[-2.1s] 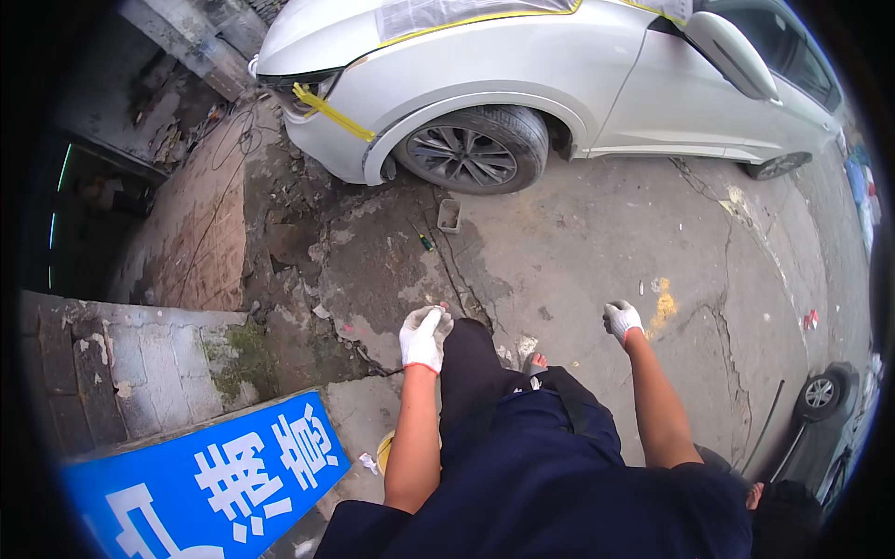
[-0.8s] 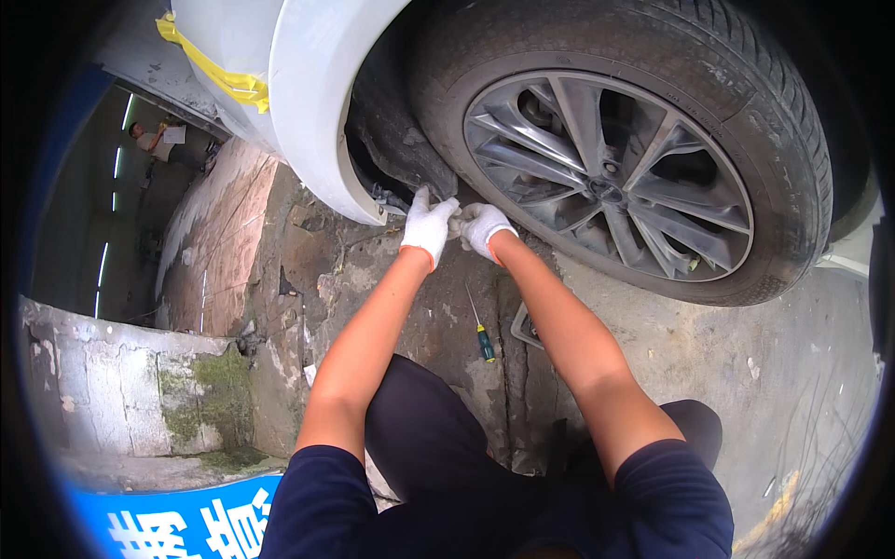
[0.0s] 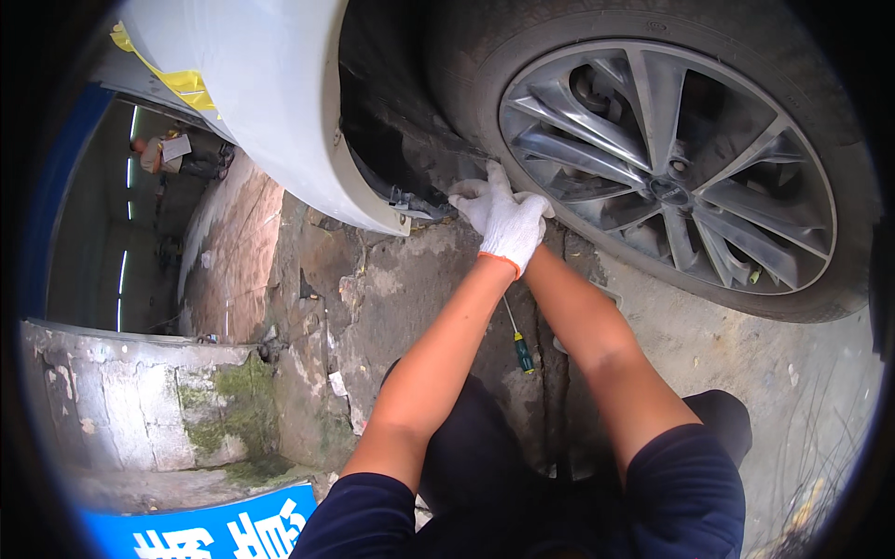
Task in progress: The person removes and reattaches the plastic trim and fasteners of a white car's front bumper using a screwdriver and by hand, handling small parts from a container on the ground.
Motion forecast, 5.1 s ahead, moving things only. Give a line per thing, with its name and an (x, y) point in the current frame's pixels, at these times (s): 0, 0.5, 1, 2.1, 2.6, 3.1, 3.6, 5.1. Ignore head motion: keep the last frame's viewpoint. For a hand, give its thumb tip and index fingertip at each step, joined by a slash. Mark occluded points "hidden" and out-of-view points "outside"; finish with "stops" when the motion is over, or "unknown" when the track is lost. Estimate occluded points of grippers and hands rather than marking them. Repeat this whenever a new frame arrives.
small plastic parts container: (589, 306) (589, 306) (589, 306) (589, 306) (589, 306) (589, 306) (589, 306) (578, 336)
black plastic fender liner: (413, 112) (398, 101) (398, 99) (386, 105) (388, 102) (382, 96) (381, 95) (421, 187)
left hand: (541, 208)/(500, 168) (533, 208)/(499, 161) (533, 208)/(498, 163) (520, 200)/(495, 167) (525, 199)/(488, 167) (526, 196)/(488, 163) (521, 200)/(485, 165) (555, 347)/(541, 347)
right hand: (466, 195)/(462, 185) (459, 189)/(458, 180) (452, 197)/(449, 196) (401, 189)/(396, 186) (394, 189)/(392, 185) (389, 193)/(385, 190) (393, 203)/(383, 191) (593, 341)/(612, 354)

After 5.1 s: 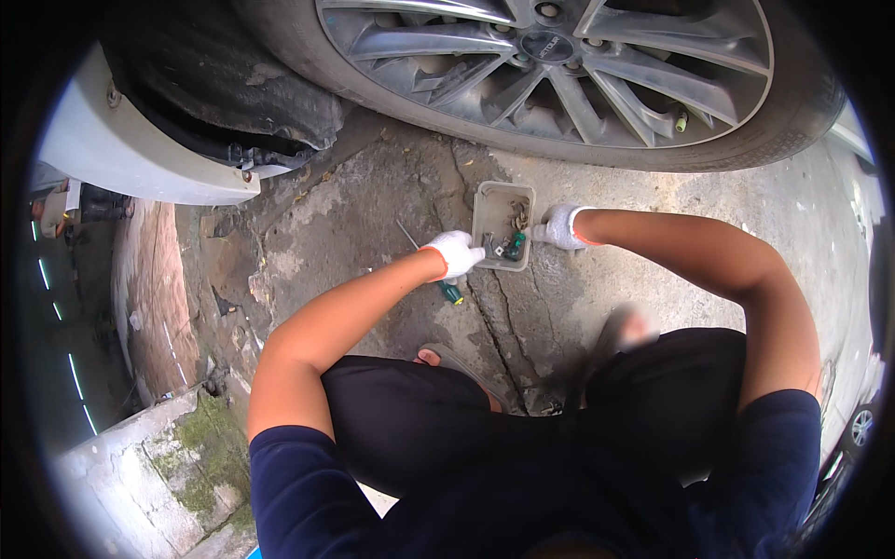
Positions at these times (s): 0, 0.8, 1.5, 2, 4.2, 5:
green and yellow screwdriver: (434, 271) (434, 271) (433, 275) (486, 205) (564, 166) (579, 171)
small plastic parts container: (502, 226) (539, 216) stops
left hand: (484, 253)/(470, 259) (477, 269)/(463, 260) (445, 278)/(446, 275) (498, 203)/(503, 194) (533, 200)/(538, 192) (539, 221)/(536, 215)
right hand: (525, 232)/(551, 242) (557, 294)/(549, 282) (536, 232)/(542, 225) (518, 216)/(516, 228) (563, 194)/(569, 200) (578, 199)/(583, 204)

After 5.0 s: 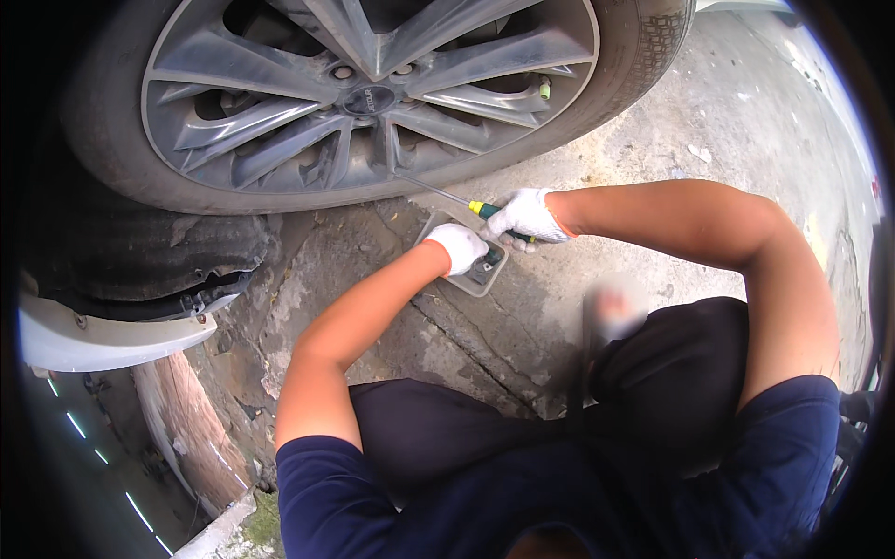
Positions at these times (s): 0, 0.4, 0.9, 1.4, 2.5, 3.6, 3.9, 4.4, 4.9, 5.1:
green and yellow screwdriver: (475, 207) (456, 208) (431, 245) (430, 242) (196, 254) (248, 238) (265, 243) (249, 294) (577, 238) (600, 244)
small metal screw: hidden (407, 233) (351, 255) (348, 252) (180, 357) (136, 290) (158, 276) (139, 334) hidden hidden
left hand: (473, 259)/(470, 253) (410, 236)/(405, 228) (344, 258)/(343, 249) (341, 258)/(341, 250) (172, 367)/(167, 352) (158, 332)/(146, 313) (139, 356)/(123, 325) (118, 347)/(114, 336) (504, 194)/(498, 184) (546, 195)/(535, 190)
right hand: (484, 236)/(493, 236) (471, 238)/(483, 237) (449, 263)/(462, 251) (448, 258)/(459, 246) (213, 162)/(245, 160) (294, 195)/(287, 211) (302, 205)/(298, 223) (274, 297)/(289, 303) (583, 260)/(591, 243) (601, 261)/(609, 249)

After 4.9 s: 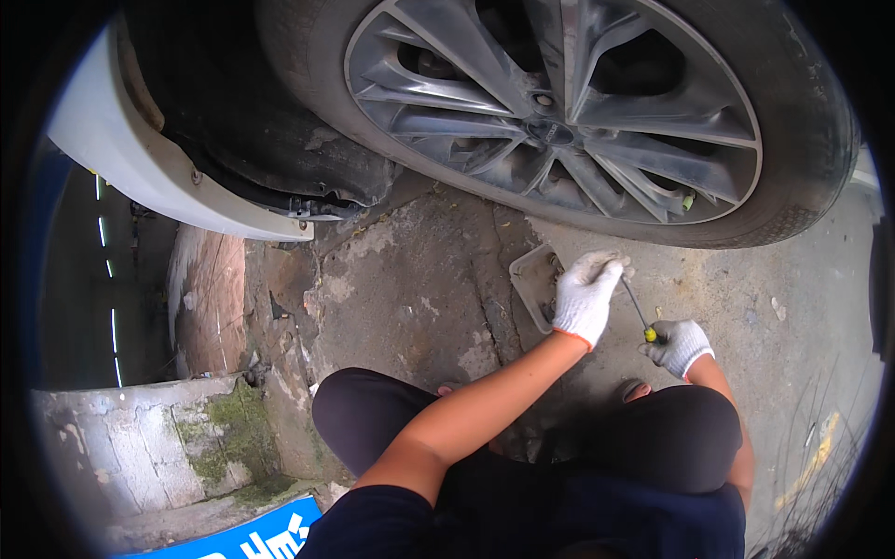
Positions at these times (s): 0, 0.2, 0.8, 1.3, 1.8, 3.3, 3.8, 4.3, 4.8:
green and yellow screwdriver: (647, 330) (660, 343) (642, 332) stops
white wheel arch trim: (147, 170) (147, 170) (147, 170) (147, 170) (147, 170) (118, 149) (136, 168) (136, 178) (140, 175)
black plastic fender liner: (287, 140) (287, 140) (287, 140) (287, 140) (287, 140) (231, 91) (287, 147) (279, 150) (288, 144)
left hand: (614, 266)/(613, 255) (641, 280)/(635, 271) (600, 281)/(589, 275) (647, 301)/(635, 275) (320, 238)/(256, 247) (232, 175)/(167, 221) (229, 195)/(168, 223) (223, 215)/(173, 231) (233, 214)/(174, 226)
right hand: (642, 351)/(655, 340) (653, 357)/(665, 351) (651, 341)/(651, 342) (644, 346)/(661, 330) (630, 301)/(632, 275) (240, 162)/(214, 138) (379, 208)/(370, 198) (365, 228)/(353, 207) (372, 218)/(365, 189)

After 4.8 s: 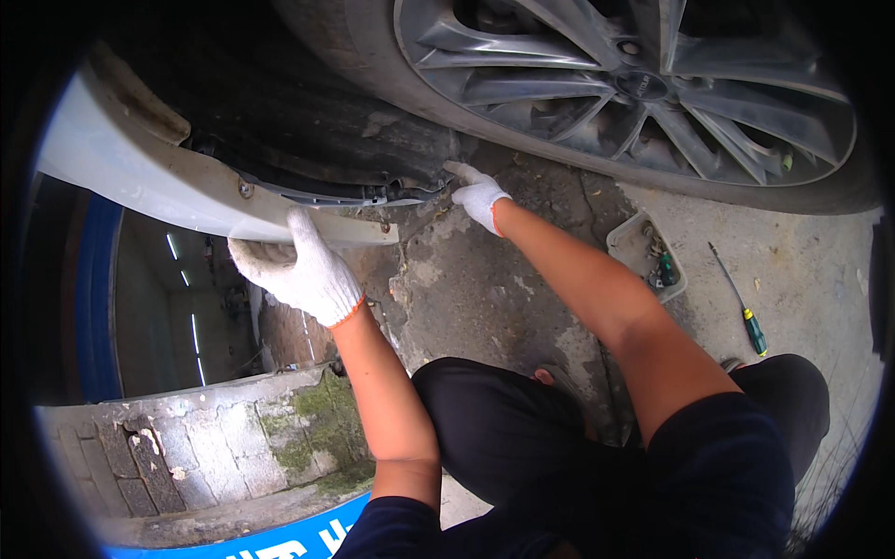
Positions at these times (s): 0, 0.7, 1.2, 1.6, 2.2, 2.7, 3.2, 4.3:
white wheel arch trim: (179, 189) (183, 182) (186, 187) (186, 187) (186, 186) (185, 186) (185, 182) (200, 185)
right hand: (453, 199)/(441, 169) (451, 185)/(438, 165) (444, 188)/(431, 170) (442, 204)/(427, 176) (421, 199)/(405, 181) (418, 188)/(410, 174) (388, 200)/(382, 168) (400, 196)/(409, 183)

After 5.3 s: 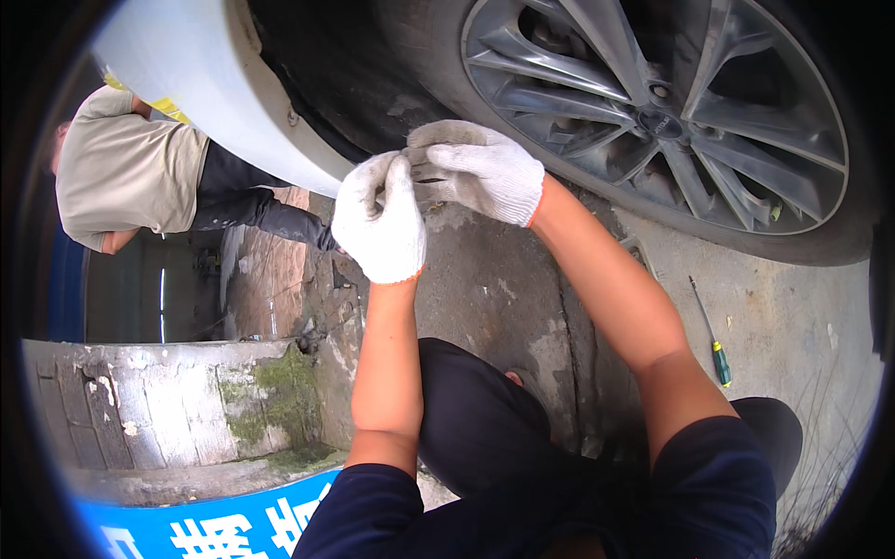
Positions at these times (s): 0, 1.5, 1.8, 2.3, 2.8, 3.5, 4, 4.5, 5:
white wheel arch trim: (252, 112) (252, 112) (252, 112) (252, 112) (232, 117) (277, 138) stops
left hand: (398, 164)/(391, 159) (531, 259)/(513, 238) (282, 217)/(282, 224) (309, 190)/(288, 181) (351, 161)/(288, 173) (446, 209)/(371, 179) (441, 207)/(366, 172) (426, 204)/(372, 168) (499, 203)/(500, 203)
right hand: (436, 151)/(410, 141) (714, 359)/(723, 339) (686, 286)/(688, 279) (666, 291)/(665, 284) (647, 287)/(645, 280) (708, 322)/(710, 318) (692, 312)/(702, 307) (674, 269)/(678, 268) (690, 277)/(697, 277)

